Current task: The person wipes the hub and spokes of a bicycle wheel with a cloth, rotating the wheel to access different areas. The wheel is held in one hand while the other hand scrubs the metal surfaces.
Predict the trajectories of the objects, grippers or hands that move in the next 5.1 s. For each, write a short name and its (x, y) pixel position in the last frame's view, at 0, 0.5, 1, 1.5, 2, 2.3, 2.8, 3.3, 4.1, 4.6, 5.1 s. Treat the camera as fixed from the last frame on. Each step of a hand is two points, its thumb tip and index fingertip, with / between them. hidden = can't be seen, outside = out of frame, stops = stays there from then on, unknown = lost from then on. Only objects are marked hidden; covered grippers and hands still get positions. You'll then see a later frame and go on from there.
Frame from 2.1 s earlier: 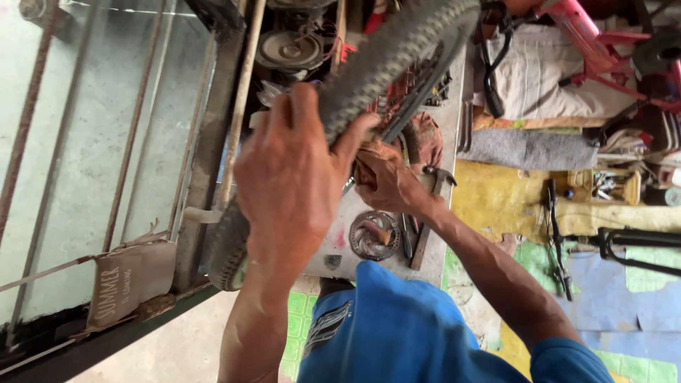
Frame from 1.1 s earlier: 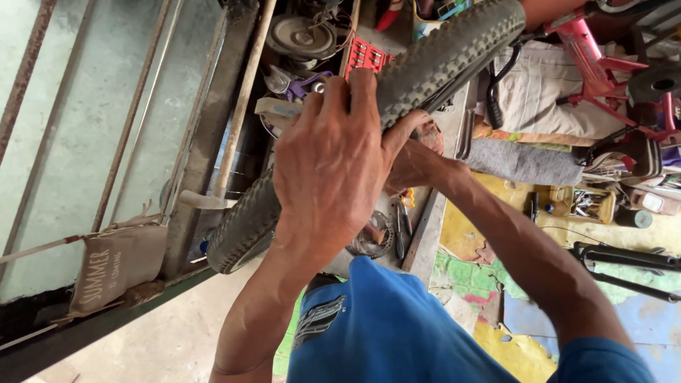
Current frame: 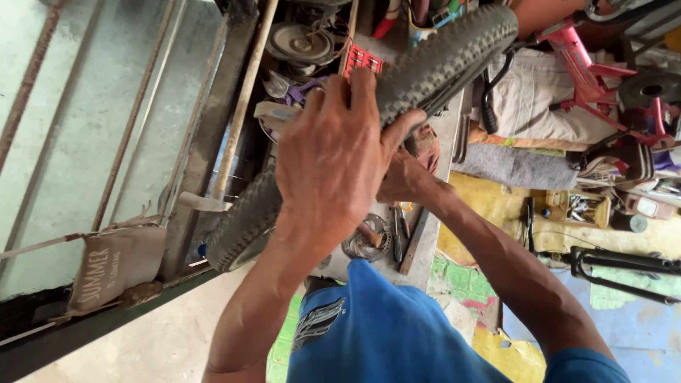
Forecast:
bicycle wheel with knobby tire: (383, 112) (387, 126) (388, 121) (374, 133) (378, 130) (370, 131) (386, 172) (376, 179) (369, 151) (363, 144) (356, 138)
small reddish cloth: hidden hidden hidden (415, 143) (436, 216) (434, 211) (432, 207) hidden hidden hidden (451, 154)
thin metal screwdriver: hidden hidden hidden hidden hidden hidden hidden hidden (375, 166) (364, 191) (361, 166)
left hand: (421, 116)/(360, 84) (424, 140)/(367, 99) (422, 126)/(367, 97) (405, 90)/(344, 61) (364, 131)/(305, 97) (329, 151)/(272, 124) (328, 258)/(270, 219) (309, 275)/(257, 230) (288, 189)/(233, 167) (275, 169)/(225, 154) (262, 146)/(212, 134)
right hand: (379, 180)/(376, 172) (381, 172)/(378, 166) (377, 174)/(375, 170) (396, 179)/(392, 167) (424, 212)/(414, 209) (417, 215)/(409, 212) (425, 218)/(419, 216) (405, 224)/(407, 228) (377, 160)/(372, 170) (372, 195)/(365, 190) (353, 161)/(359, 154)

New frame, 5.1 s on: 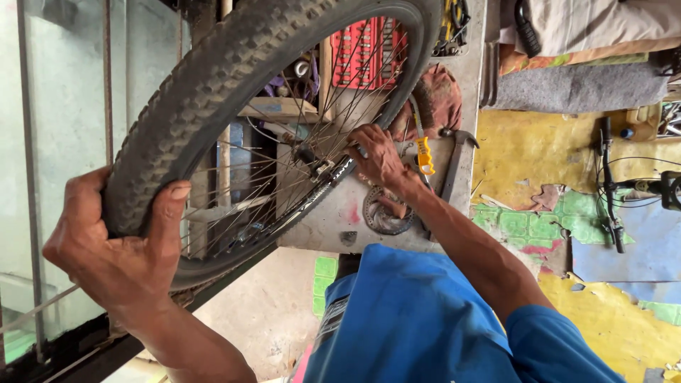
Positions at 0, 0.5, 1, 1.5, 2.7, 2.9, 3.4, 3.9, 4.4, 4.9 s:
thin metal screwdriver: (351, 150) (349, 150) (347, 149) (348, 147) (335, 154) (335, 157) (352, 140) (346, 139) (342, 145) (344, 146)
left hand: (179, 198)/(132, 193) (179, 198)/(132, 193) (185, 184)/(134, 180) (182, 175)/(136, 171) (171, 172)/(129, 173) (169, 167)/(128, 173) (166, 168)/(126, 169) (162, 170)/(124, 168) (165, 164)/(123, 167) (165, 162)/(122, 170)
right hand: (341, 147)/(347, 137) (338, 149)/(344, 141) (341, 152)/(343, 146) (340, 150)/(345, 139) (328, 141)/(328, 140) (328, 151)/(330, 151) (348, 135)/(343, 124) (332, 141)/(334, 132) stops

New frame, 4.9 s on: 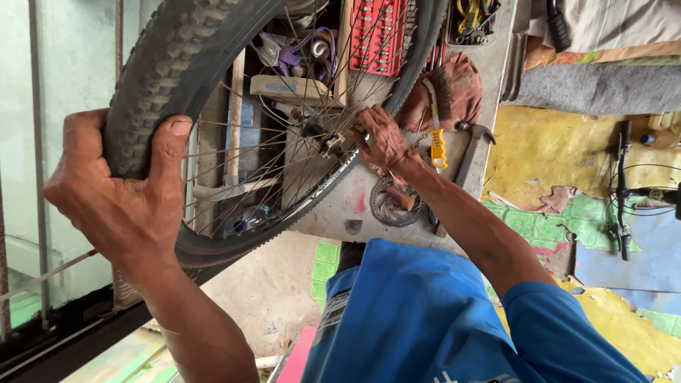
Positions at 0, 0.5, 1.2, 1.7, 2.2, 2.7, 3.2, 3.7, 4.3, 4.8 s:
bicycle wheel with knobby tire: (309, 128) (312, 127) (307, 130) (307, 127) (300, 120) (297, 122) (292, 129) (297, 123) (302, 127) (296, 133)
thin metal screwdriver: (359, 133) (369, 136) (338, 134) (343, 135) (397, 153) (372, 127) (351, 128) (343, 120) (370, 118) (430, 179)
left hand: (178, 139)/(133, 143) (174, 142)/(133, 141) (161, 141)/(128, 146) (160, 141)/(126, 144) (141, 125)/(107, 139) (146, 129)/(114, 139) (150, 130)/(113, 143) (155, 127)/(121, 135) (145, 119)/(112, 128) (148, 132)/(117, 146)
right hand: (348, 128)/(352, 121) (352, 132)/(365, 109) (342, 130)/(339, 132) (346, 125)/(343, 123) (378, 170)/(371, 164) (345, 123)/(343, 108) (337, 131)/(349, 124) (348, 125)/(336, 118) (369, 131)/(356, 110) (424, 186)/(429, 187)

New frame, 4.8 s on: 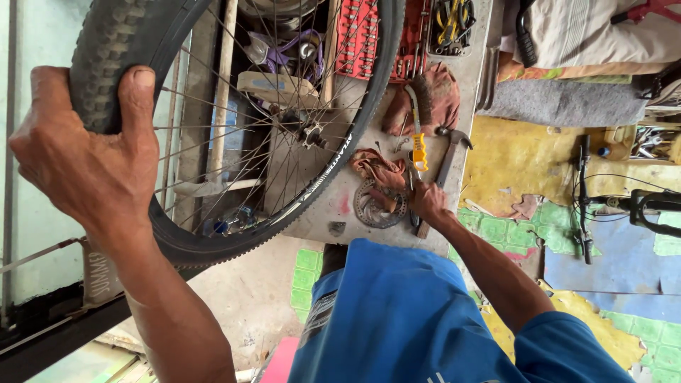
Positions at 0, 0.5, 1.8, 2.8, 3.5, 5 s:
bicycle wheel with knobby tire: (289, 119) (290, 118) (292, 116) (258, 133) (210, 174) (274, 144)
small wooden-handled brush: (382, 199) (382, 199) (334, 124) (330, 122) (310, 178) (310, 139)
left hand: (141, 107)/(104, 122) (145, 105)/(109, 110) (146, 118)/(108, 124) (145, 54)/(107, 69) (175, 105)/outside (205, 56)/outside
right hand: (407, 186)/(411, 186) (378, 189)/(389, 192) (327, 115)/(328, 132) (327, 112)/(334, 129) (324, 178)/(323, 173) (312, 157)/(307, 136)

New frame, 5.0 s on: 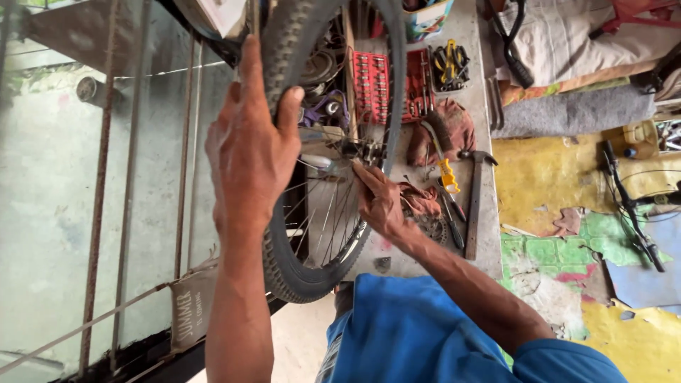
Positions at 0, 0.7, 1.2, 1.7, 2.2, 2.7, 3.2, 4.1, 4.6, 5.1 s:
bicycle wheel with knobby tire: (347, 149) (346, 155) (357, 161) (358, 162) (361, 164) (368, 157) (373, 152) (360, 150) (363, 147) (359, 143)
small wooden-handled brush: (356, 165) (357, 170) (355, 174) (347, 174) (353, 174) (335, 177) (323, 188) (348, 170) (351, 168) (337, 171)
left hand: (295, 90)/(244, 37) (297, 97)/(246, 43) (308, 105)/(256, 52) (306, 111)/(256, 56) (323, 112)/(274, 58) (327, 103)/(283, 47) (331, 99)/(286, 44) (321, 100)/(273, 43) (322, 88)/(276, 38) (328, 87)/(279, 26)
right hand: (360, 181)/(355, 163) (365, 185)/(356, 167) (370, 185)/(357, 170) (366, 182)/(348, 163) (377, 182)/(359, 165) (356, 197)/(338, 181) (347, 208)/(332, 181) (355, 194)/(338, 167) (354, 187)/(343, 159) (357, 194)/(338, 171)

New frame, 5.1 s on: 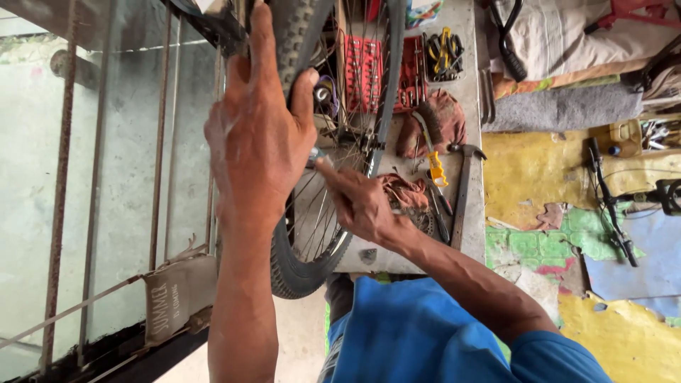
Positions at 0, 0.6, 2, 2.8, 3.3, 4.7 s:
bicycle wheel with knobby tire: (343, 136) (326, 140) (343, 142) (341, 142) (340, 145) (350, 164)
small wooden-handled brush: (321, 163) (329, 164) (354, 154) (306, 194) (329, 165) (361, 158)
left hand: (310, 73)/(255, 2) (313, 70)/outside (334, 87)/(284, 7) (324, 96)/(277, 21) (315, 86)/(261, 12) (308, 99)/(254, 42)
right hand: (342, 187)/(323, 163) (358, 165)/(321, 164) (364, 175)/(355, 155) (314, 197)/(306, 182) (331, 179)/(320, 161) (362, 171)/(354, 154)

